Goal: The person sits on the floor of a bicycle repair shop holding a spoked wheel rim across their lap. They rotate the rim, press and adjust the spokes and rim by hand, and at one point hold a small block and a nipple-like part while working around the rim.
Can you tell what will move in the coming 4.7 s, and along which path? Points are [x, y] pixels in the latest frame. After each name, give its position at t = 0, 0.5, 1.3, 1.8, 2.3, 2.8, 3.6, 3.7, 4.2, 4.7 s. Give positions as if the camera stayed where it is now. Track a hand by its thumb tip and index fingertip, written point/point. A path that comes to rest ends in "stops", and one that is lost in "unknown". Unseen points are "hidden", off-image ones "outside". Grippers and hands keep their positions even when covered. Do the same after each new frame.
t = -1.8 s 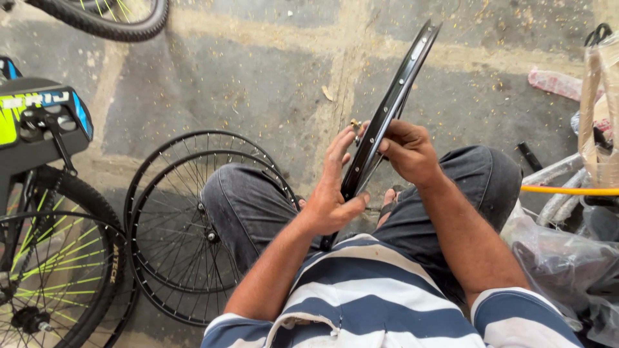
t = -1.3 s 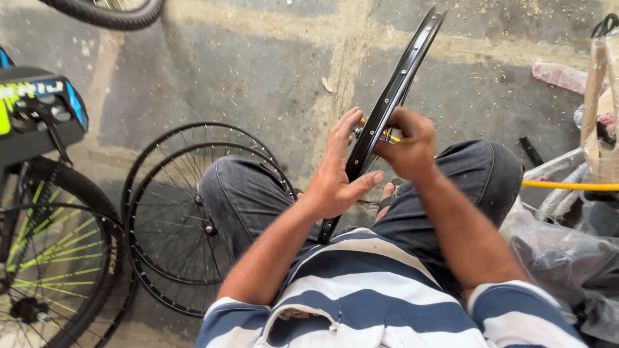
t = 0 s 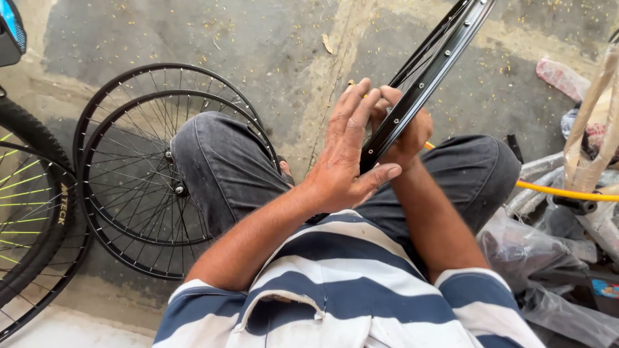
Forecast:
black spoked bicycle wheel: [406, 108] [397, 103] [401, 107] [405, 113] [403, 113] [395, 115] [402, 130] [403, 131] [408, 137] [406, 130]
left hand: [396, 170]/[369, 92] [391, 167]/[359, 89] [396, 171]/[368, 93] [399, 174]/[369, 95] [394, 176]/[365, 98] [408, 135]/[411, 52] [375, 138]/[394, 115] [386, 135]/[405, 118] [393, 135]/[416, 131] [394, 126]/[411, 137]
right hand: [372, 108]/[380, 92] [379, 127]/[382, 103] [404, 117]/[390, 101] [389, 120]/[404, 113] [385, 132]/[400, 107] [417, 109]/[411, 99] [401, 141]/[413, 116] [403, 144]/[416, 118] [403, 132]/[427, 141] [402, 151]/[413, 127]

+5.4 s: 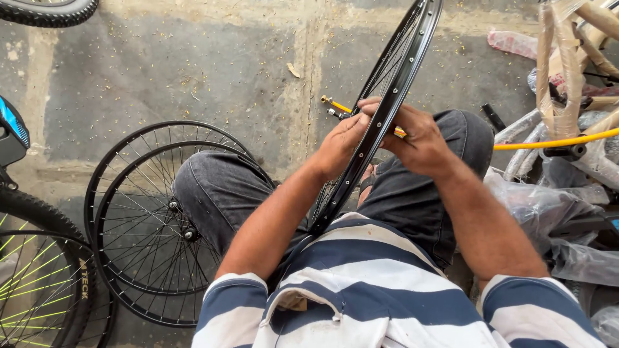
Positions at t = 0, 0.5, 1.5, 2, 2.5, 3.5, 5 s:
black spoked bicycle wheel: [377, 118] [375, 120] [357, 114] [352, 118] [352, 114] [359, 91] [355, 107]
left hand: [366, 116]/[384, 121] [359, 122]/[383, 123] [382, 131]/[363, 52] [355, 169]/[324, 114] [352, 170]/[316, 114] [368, 153]/[322, 90] [358, 152]/[343, 82]
right hand: [375, 138]/[373, 109] [373, 136]/[381, 117] [369, 131]/[370, 119] [376, 100]/[370, 92] [347, 113]/[354, 89] [341, 115]/[351, 91] [386, 107]/[385, 94]

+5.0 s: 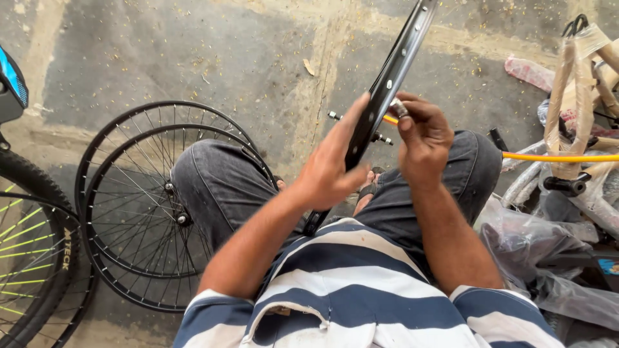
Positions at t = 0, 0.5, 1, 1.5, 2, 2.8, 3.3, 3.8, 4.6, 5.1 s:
black spoked bicycle wheel: [369, 120] [378, 130] [380, 133] [378, 134] [375, 130] [379, 130] [370, 131] [369, 126] [365, 126] [363, 129]
small silver spoke wrench: [399, 108] hidden hidden hidden hidden hidden hidden hidden hidden [384, 69]
left hand: [365, 165]/[362, 93] [357, 197]/[355, 142] [367, 121]/[391, 125] [349, 113]/[382, 123] [366, 124]/[385, 134] [373, 118]/[390, 138] [385, 130]/[377, 74] [362, 185]/[355, 127] [357, 182]/[346, 136] [356, 177]/[358, 120]
right hand: [399, 123]/[400, 109] [376, 130]/[380, 114] [381, 147]/[384, 119] [357, 133]/[390, 134] [377, 147]/[375, 113] [382, 152]/[377, 116] [371, 140]/[378, 115] [384, 128]/[389, 104] [376, 110]/[378, 96] [410, 60]/[400, 53]

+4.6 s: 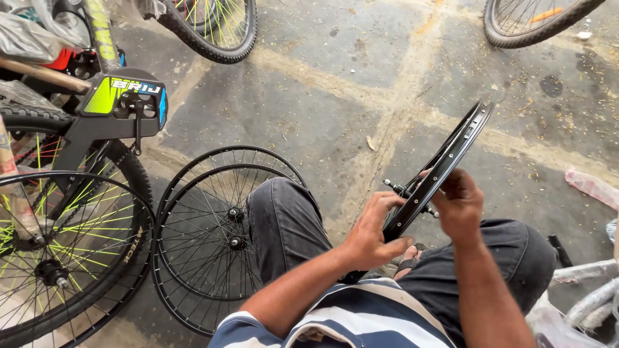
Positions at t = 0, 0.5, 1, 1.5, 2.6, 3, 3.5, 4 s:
small silver spoke wrench: hidden [443, 154] [435, 192] hidden [444, 208] hidden hidden hidden
left hand: [406, 242]/[403, 199] [406, 238]/[415, 189] [409, 226]/[418, 176] [419, 219]/[410, 156] [425, 237]/[411, 173] [424, 232]/[414, 171] [423, 233]/[413, 171] [428, 241]/[411, 175]
right hand: [433, 185]/[435, 174] [468, 151]/[459, 144] [445, 201]/[445, 193] [432, 186]/[427, 167] [418, 192]/[441, 195] [424, 199]/[419, 184] [413, 195]/[437, 197] [438, 211]/[426, 186]

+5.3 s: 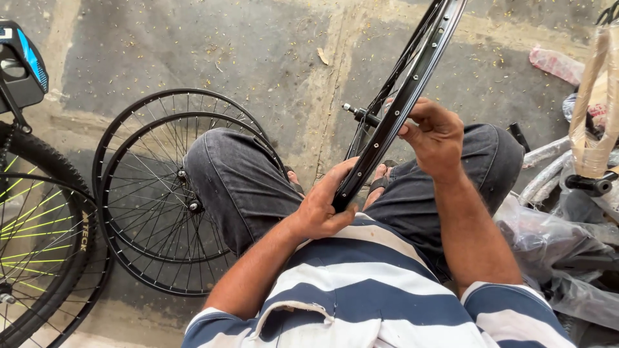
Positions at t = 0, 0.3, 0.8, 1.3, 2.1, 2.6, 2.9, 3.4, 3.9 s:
black spoked bicycle wheel: [387, 120] [391, 115] [388, 118] [388, 117] [393, 115] [389, 118] [390, 118] [397, 120] [399, 122]
small silver spoke wrench: [410, 122] [417, 112] [428, 95] [412, 102] [426, 103] [430, 103] [432, 103] [436, 103] [412, 92]
left hand: [350, 204]/[357, 160] [350, 206]/[358, 158] [347, 212]/[356, 165] [341, 223]/[351, 187] [343, 224]/[349, 183] [347, 217]/[351, 172] [347, 219]/[354, 173] [349, 222]/[355, 177] [348, 227]/[356, 186]
right hand: [400, 127]/[402, 113] [413, 107]/[390, 93] [438, 104]/[434, 90] [418, 111]/[420, 97] [398, 90]/[416, 94] [415, 87]/[412, 68] [411, 87]/[415, 80] [410, 91]/[420, 79] [431, 108]/[416, 83]

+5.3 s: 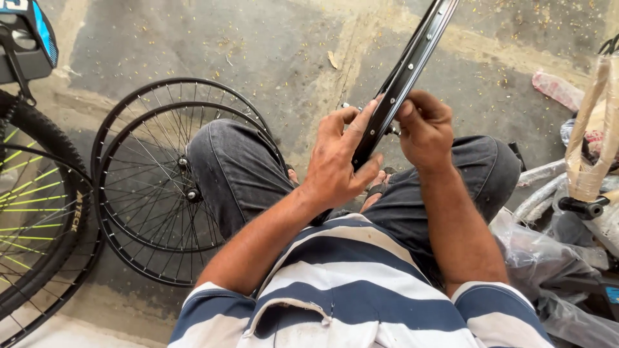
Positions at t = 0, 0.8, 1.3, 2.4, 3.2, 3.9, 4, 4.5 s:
black spoked bicycle wheel: [382, 113] [393, 113] [395, 115] [393, 116] [385, 116] [384, 119] [384, 117] [397, 118]
small silver spoke wrench: hidden [389, 106] [391, 106] [405, 82] hidden hidden hidden [428, 124]
left hand: [377, 161]/[368, 102] [386, 166]/[355, 97] [390, 170]/[358, 100] [369, 186]/[378, 134] [387, 145]/[383, 68] [406, 85]/[422, 100] [402, 81]/[423, 96] [389, 111]/[409, 110]
right hand: [404, 105]/[394, 94] [388, 110]/[403, 109] [408, 124]/[391, 91] [430, 92]/[426, 84] [410, 97]/[404, 84] [411, 117]/[413, 79] [411, 116]/[412, 78] [395, 110]/[420, 105]

